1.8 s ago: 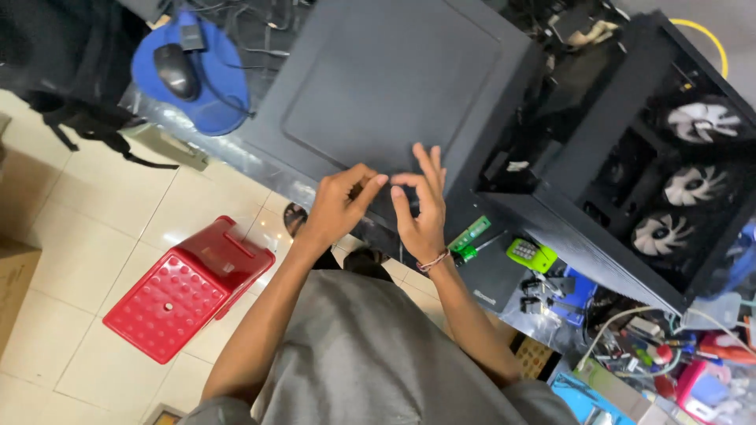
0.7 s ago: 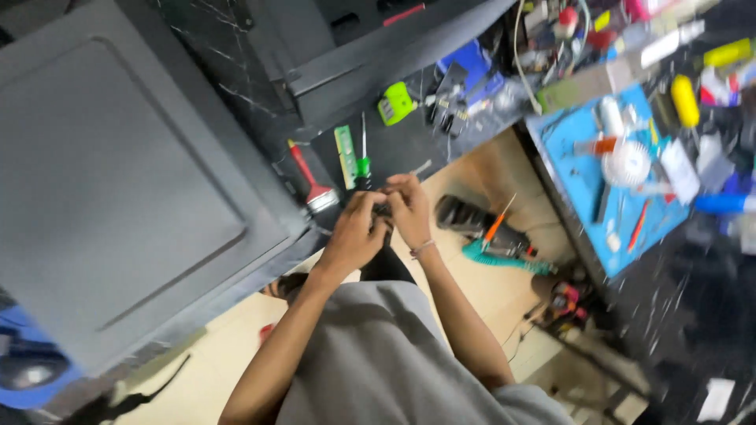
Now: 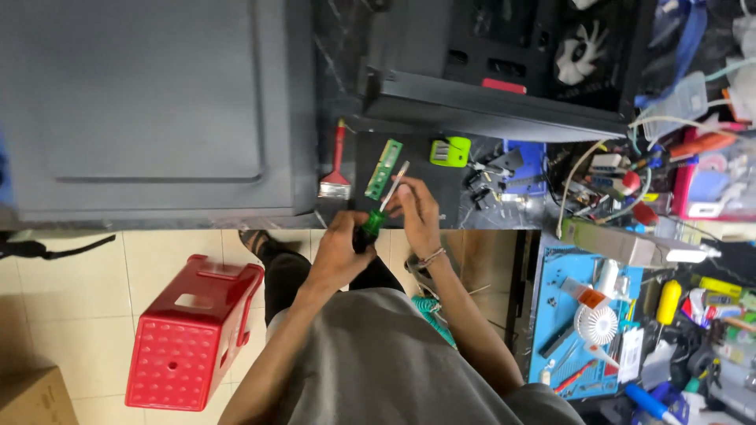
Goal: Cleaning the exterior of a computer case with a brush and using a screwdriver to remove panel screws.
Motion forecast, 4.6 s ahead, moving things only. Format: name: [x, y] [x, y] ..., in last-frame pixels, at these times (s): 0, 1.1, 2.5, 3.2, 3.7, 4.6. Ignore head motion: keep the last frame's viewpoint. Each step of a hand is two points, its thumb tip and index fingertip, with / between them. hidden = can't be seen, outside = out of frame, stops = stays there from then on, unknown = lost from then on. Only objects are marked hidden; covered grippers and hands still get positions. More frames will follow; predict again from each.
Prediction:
green and black screwdriver: [377, 217] outside outside outside outside outside
left hand: [370, 249]/[365, 220] outside outside outside outside outside
right hand: [406, 187]/[394, 179] outside outside outside outside [27, 165]/[37, 148]

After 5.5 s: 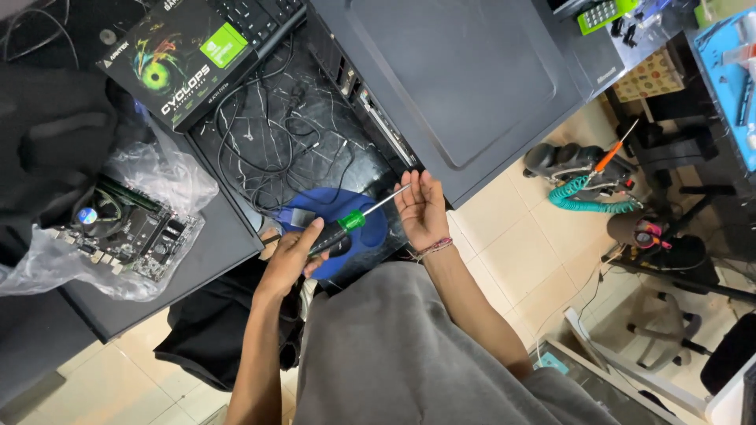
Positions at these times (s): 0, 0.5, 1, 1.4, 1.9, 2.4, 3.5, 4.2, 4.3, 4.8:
green and black screwdriver: [353, 220] [353, 219] [344, 217] [321, 200] [291, 131] [278, 92] [273, 80] [266, 70] stops
left hand: [320, 219]/[326, 259] [321, 219]/[327, 259] [312, 218]/[315, 260] [288, 210]/[301, 250] [267, 152]/[278, 191] [256, 114]/[259, 122] [253, 106]/[250, 109] [210, 76]/[242, 126] [201, 72]/[245, 124] [200, 72]/[253, 124]
right hand: [424, 174]/[420, 174] [425, 175]/[421, 175] [420, 172]/[418, 178] [375, 160]/[371, 160] [327, 73]/[312, 74] [324, 43]/[308, 45] [327, 38]/[310, 41] [318, 38]/[304, 39] [312, 42]/[300, 45] [302, 44]/[286, 49]

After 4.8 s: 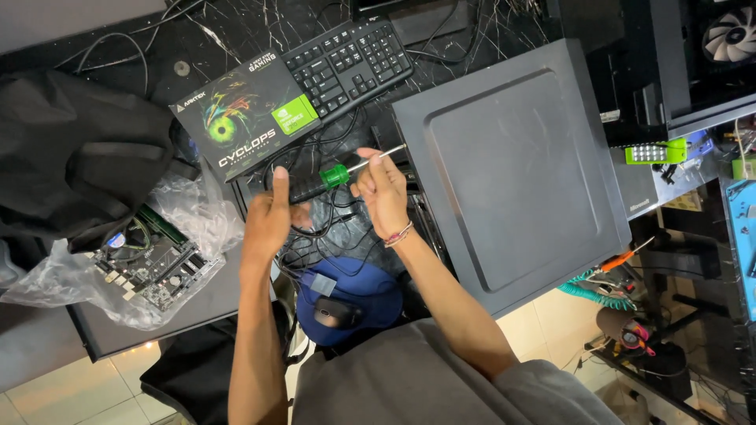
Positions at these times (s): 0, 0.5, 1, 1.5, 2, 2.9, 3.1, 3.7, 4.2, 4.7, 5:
green and black screwdriver: [338, 175] [339, 176] [338, 180] [334, 172] [334, 176] [315, 200] [314, 208] [316, 215] [311, 221] [370, 247] [504, 259]
small panel screws: hidden hidden hidden hidden hidden hidden hidden hidden hidden [484, 241] [589, 265]
left hand: [279, 173]/[311, 220] [287, 184]/[298, 171] [298, 183]/[313, 215] [290, 174]/[302, 198] [296, 184]/[294, 167] [280, 194]/[290, 228] [279, 201]/[288, 234] [282, 207]/[294, 236] [276, 215]/[289, 239] [333, 234]/[343, 247] [476, 252]/[476, 270]
right hand: [377, 154]/[360, 152] [371, 153]/[367, 165] [368, 155]/[362, 163] [413, 156]/[398, 141] [406, 149]/[396, 141] [407, 146]/[398, 147] [406, 149]/[398, 144] [408, 149]/[398, 144] [395, 162]/[390, 167] [510, 235]/[491, 224] [596, 257]/[605, 231]

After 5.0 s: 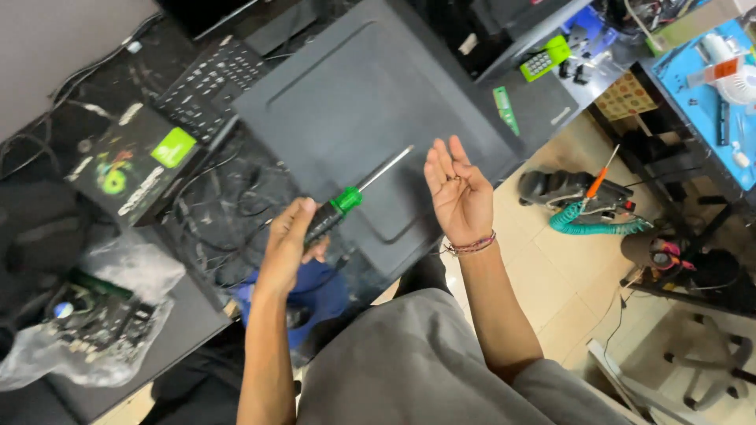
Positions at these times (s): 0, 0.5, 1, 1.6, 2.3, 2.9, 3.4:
green and black screwdriver: [348, 198] [576, 131] [609, 117] [633, 53] stops
left hand: [311, 200]/[329, 219] [551, 138]/[552, 158] [587, 119]/[585, 139] [621, 60]/[625, 79] [626, 62]/[632, 76] [632, 62]/[635, 79] [634, 61]/[628, 75]
right hand: [456, 168]/[451, 140] [584, 110]/[578, 102] [617, 98]/[610, 98] [601, 49]/[586, 45] [594, 34]/[588, 33] [604, 25]/[601, 28] [631, 20]/[618, 22]

